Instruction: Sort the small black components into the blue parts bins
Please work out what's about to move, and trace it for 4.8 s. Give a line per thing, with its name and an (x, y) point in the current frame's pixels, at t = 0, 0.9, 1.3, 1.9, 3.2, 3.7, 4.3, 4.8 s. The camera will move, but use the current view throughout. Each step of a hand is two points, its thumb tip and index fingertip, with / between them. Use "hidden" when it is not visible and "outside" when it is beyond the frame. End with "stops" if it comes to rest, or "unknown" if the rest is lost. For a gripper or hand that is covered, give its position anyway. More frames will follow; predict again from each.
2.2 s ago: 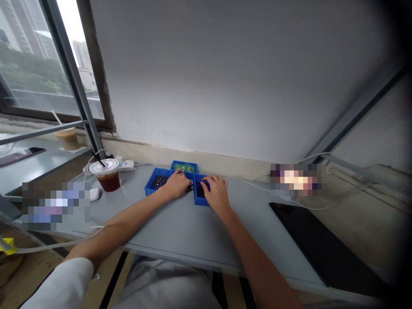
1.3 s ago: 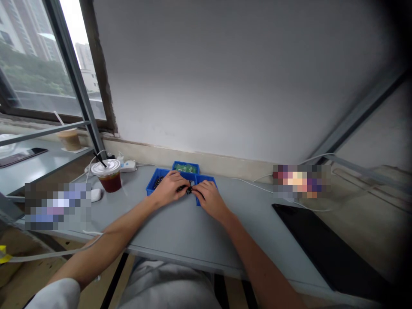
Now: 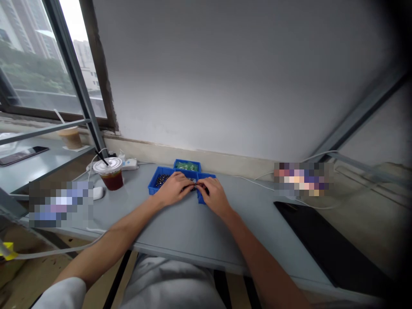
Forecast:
left hand: (194, 188)/(196, 187) (193, 189)/(192, 192) (192, 188)/(192, 192) (193, 189)/(192, 193) (193, 190)/(193, 193) (194, 187)/(196, 188) (182, 189)/(183, 189) (180, 188)/(181, 192)
right hand: (198, 185)/(195, 185) (197, 185)/(196, 190) (196, 186)/(195, 189) (196, 187)/(195, 190) (194, 188)/(192, 189) (201, 183)/(198, 187) (208, 179)/(208, 181) (206, 179)/(205, 183)

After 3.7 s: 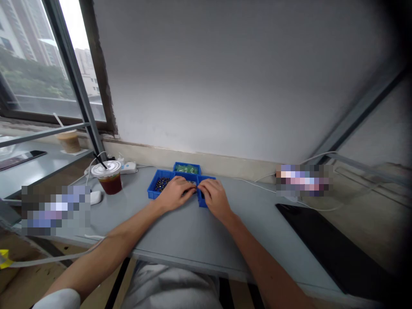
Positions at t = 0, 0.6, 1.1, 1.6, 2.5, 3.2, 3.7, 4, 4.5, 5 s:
left hand: (194, 189)/(196, 190) (182, 192)/(183, 191) (180, 191)/(181, 195) (193, 192)/(196, 189) (193, 188)/(196, 188) (193, 187)/(194, 189) (192, 187)/(193, 190) (191, 187)/(193, 190) (192, 188)/(193, 191) (193, 190)/(194, 193)
right hand: (201, 185)/(199, 190) (208, 181)/(208, 183) (206, 181)/(205, 185) (198, 189)/(195, 191) (196, 189)/(194, 190) (199, 187)/(196, 187) (198, 187)/(196, 189) (198, 187)/(195, 185) (197, 188)/(195, 187) (197, 189)/(195, 189)

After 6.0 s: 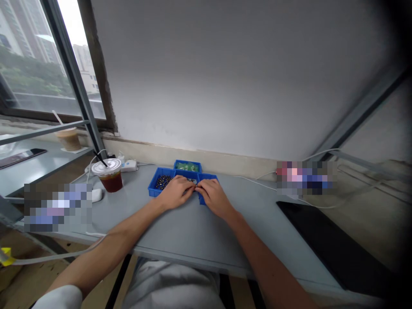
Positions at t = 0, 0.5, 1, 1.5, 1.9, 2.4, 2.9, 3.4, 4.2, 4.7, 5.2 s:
left hand: (194, 188)/(195, 192) (194, 189)/(195, 192) (194, 189)/(195, 191) (194, 189)/(195, 192) (184, 179)/(185, 180) (176, 191)/(175, 190) (175, 190)/(175, 190) (188, 188)/(189, 189) (198, 192)/(193, 190) stops
right hand: (196, 188)/(197, 192) (196, 187)/(197, 192) (195, 189)/(196, 190) (196, 188)/(195, 192) (209, 178)/(210, 184) (204, 179)/(208, 188) (200, 182)/(205, 190) (195, 190)/(195, 192) stops

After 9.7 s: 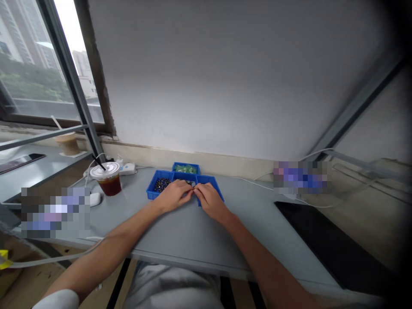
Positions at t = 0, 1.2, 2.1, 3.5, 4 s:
left hand: (192, 192)/(191, 196) (182, 186)/(183, 186) (178, 192)/(182, 191) (176, 192)/(175, 188) (173, 190)/(174, 192)

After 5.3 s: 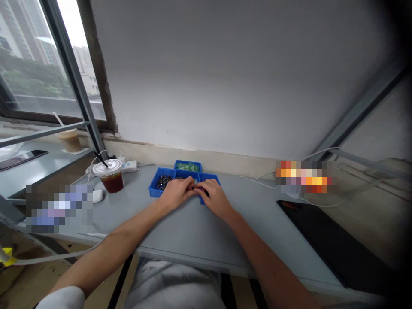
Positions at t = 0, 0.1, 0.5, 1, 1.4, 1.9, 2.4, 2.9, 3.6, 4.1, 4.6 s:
left hand: (197, 191)/(193, 188) (197, 190)/(193, 190) (196, 188)/(196, 188) (194, 188)/(196, 190) (195, 190)/(194, 194) (194, 187)/(194, 189) (196, 192)/(196, 194) (195, 188)/(194, 191) (195, 189)/(196, 191) (171, 170)/(173, 167) (181, 190)/(182, 192)
right hand: (195, 189)/(193, 190) (197, 187)/(194, 189) (201, 185)/(195, 185) (199, 186)/(198, 189) (199, 186)/(200, 195) (199, 186)/(195, 186) (198, 186)/(200, 196) (199, 186)/(196, 188) (199, 186)/(202, 196) stops

